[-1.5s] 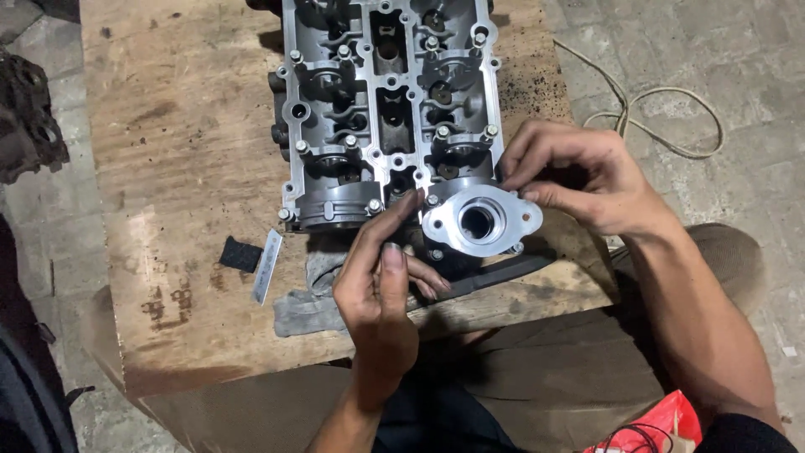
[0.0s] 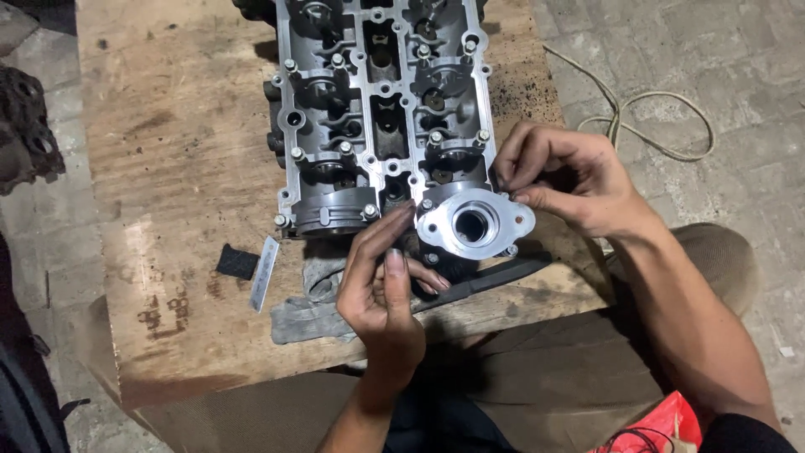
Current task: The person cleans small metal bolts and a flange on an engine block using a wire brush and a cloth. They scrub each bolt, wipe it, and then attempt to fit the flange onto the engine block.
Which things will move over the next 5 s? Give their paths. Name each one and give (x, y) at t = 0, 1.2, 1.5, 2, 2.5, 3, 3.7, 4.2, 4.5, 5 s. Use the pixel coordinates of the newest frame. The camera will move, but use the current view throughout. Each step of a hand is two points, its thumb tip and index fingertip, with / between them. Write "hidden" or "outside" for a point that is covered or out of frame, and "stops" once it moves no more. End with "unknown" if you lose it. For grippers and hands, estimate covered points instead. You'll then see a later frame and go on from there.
left hand: (399, 254)/(407, 218) (410, 243)/(411, 213) (401, 237)/(395, 217) (422, 208)/(424, 188) (389, 204)/(427, 187) (411, 202)/(426, 188) (400, 201)/(425, 188) (402, 204)/(428, 193) (395, 207)/(423, 193) (408, 201)/(418, 189)
right hand: (515, 205)/(530, 196) (521, 200)/(502, 177) (523, 200)/(510, 178) (520, 203)/(518, 182) (511, 205)/(506, 195) (511, 204)/(499, 184) (508, 202)/(501, 190) (508, 205)/(502, 194) (512, 200)/(519, 187) (506, 204)/(503, 197)

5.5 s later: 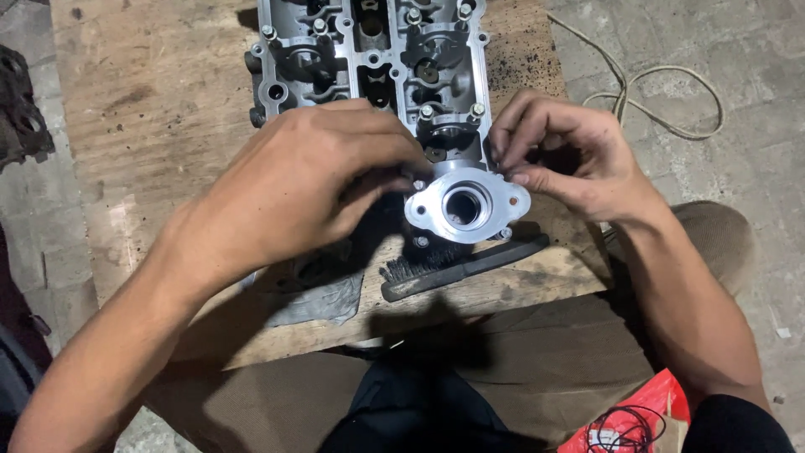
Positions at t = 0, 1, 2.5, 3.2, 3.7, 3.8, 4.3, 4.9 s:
left hand: (391, 183)/(418, 168) (393, 181)/(421, 177) (412, 243)/(411, 213) (451, 245)/(410, 210) (458, 239)/(414, 214) (460, 241)/(415, 215) (469, 244)/(422, 217) (479, 242)/(432, 202)
right hand: (508, 184)/(516, 167) (508, 188)/(493, 164) (446, 179)/(437, 167) (449, 198)/(466, 186) (437, 207)/(451, 186) (440, 205)/(451, 188) (433, 201)/(462, 193) (446, 191)/(460, 191)

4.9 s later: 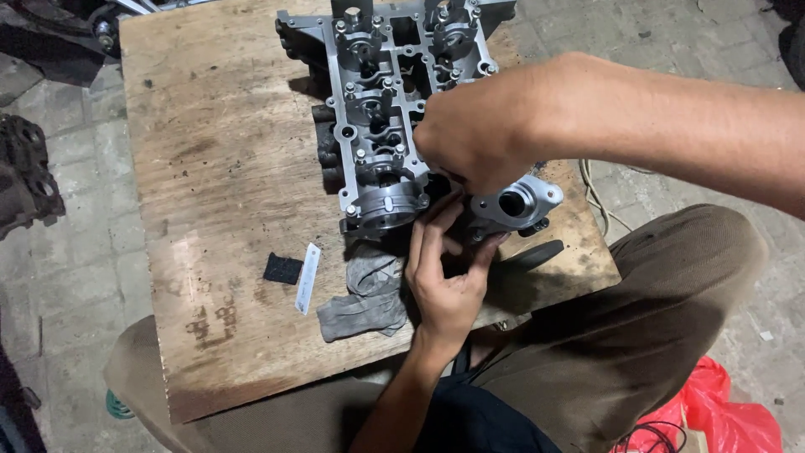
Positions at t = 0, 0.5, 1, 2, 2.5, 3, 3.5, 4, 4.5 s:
left hand: (501, 236)/(462, 202) (499, 235)/(458, 205) (495, 235)/(448, 203) (499, 233)/(453, 195) (499, 235)/(455, 194) (498, 235)/(455, 195) (497, 238)/(456, 204) (496, 236)/(446, 199) (497, 235)/(444, 195)
right hand: (477, 187)/(488, 187) (477, 197)/(488, 188) (496, 173)/(496, 176) (478, 182)/(486, 183) (485, 184)/(499, 183) (480, 177)/(486, 183) (470, 193)/(481, 182) (469, 196)/(489, 190) (461, 196)/(487, 202)

